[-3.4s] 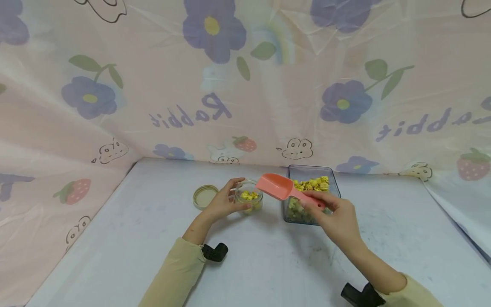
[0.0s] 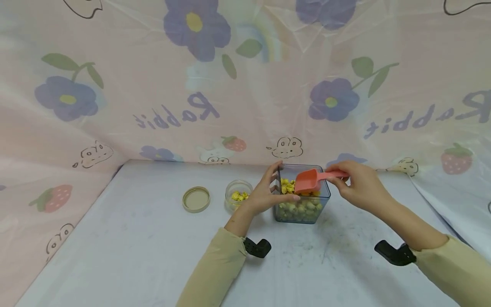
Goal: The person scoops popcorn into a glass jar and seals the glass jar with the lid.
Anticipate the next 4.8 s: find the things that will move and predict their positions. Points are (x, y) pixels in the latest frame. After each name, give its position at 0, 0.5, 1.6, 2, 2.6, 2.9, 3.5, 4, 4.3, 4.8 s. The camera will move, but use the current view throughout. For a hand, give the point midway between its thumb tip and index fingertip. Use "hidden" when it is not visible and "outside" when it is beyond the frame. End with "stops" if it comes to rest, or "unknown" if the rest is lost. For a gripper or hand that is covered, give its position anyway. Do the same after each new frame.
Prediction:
pink plastic scoop: (315, 180) (310, 181) (303, 182) (301, 182) (306, 182) (307, 181) (313, 175) (316, 176) (316, 175) (309, 176)
right hand: (331, 178) (322, 178) (317, 177) (316, 179) (324, 179) (326, 178) (333, 176) (335, 177) (336, 177) (330, 177)

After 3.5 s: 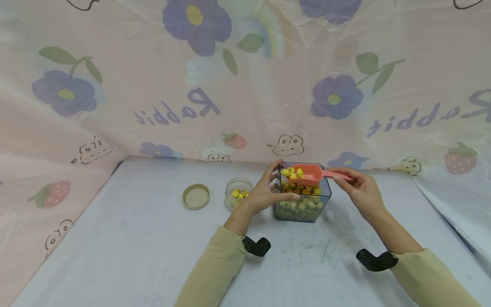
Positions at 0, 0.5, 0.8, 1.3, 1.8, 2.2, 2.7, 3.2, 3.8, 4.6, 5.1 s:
pink plastic scoop: (315, 174) (317, 174) (317, 174) (310, 174) (303, 175) (294, 177) (287, 176) (277, 179) (266, 186) (263, 192) (263, 194)
left hand: (293, 177) (293, 176) (293, 176) (290, 178) (278, 180) (267, 182) (255, 182) (246, 187) (240, 189) stops
right hand: (334, 175) (337, 175) (337, 175) (331, 176) (326, 177) (317, 179) (311, 179) (299, 184) (285, 192) (279, 200) (279, 202)

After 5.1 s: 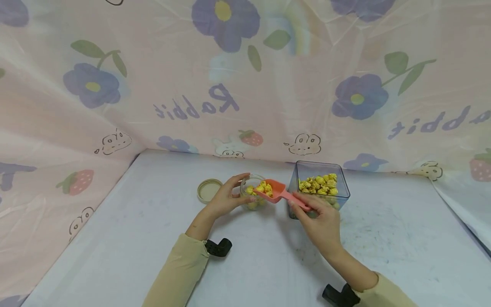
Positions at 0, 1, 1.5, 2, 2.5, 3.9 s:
pink plastic scoop: (280, 192) (280, 189) (282, 193) (282, 193) (287, 188) (326, 177)
right hand: (295, 200) (293, 194) (298, 203) (299, 205) (307, 200) (350, 189)

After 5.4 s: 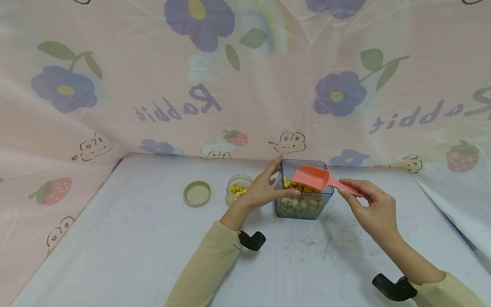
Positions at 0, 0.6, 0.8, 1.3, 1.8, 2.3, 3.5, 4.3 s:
pink plastic scoop: (321, 180) (322, 180) (322, 181) (322, 182) (322, 181) (314, 184) (307, 180) (307, 177)
right hand: (345, 188) (347, 186) (346, 185) (342, 182) (338, 178) (329, 181) (322, 178) (326, 174)

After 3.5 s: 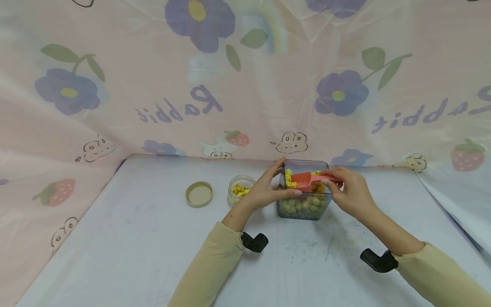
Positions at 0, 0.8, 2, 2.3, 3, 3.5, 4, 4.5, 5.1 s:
pink plastic scoop: (309, 180) (309, 177) (312, 172) (312, 173) (319, 173) (322, 174) (323, 173) (319, 172) (308, 173)
right hand: (324, 179) (328, 174) (329, 169) (328, 170) (337, 173) (341, 174) (342, 174) (340, 174) (331, 175)

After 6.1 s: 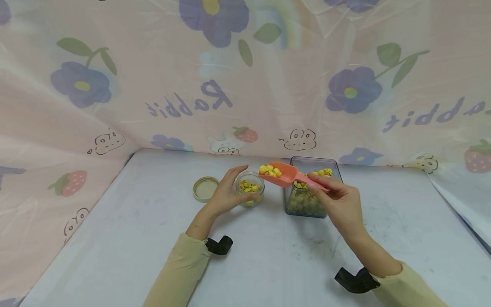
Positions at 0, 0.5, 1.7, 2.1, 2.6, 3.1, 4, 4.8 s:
pink plastic scoop: (290, 176) (280, 183) (276, 189) (273, 186) (274, 188) (276, 191) (282, 186) (303, 175)
left hand: (255, 182) (252, 184) (251, 185) (250, 185) (250, 185) (250, 184) (252, 184) (265, 177)
right hand: (313, 182) (299, 191) (288, 195) (284, 191) (289, 197) (292, 203) (304, 198) (324, 188)

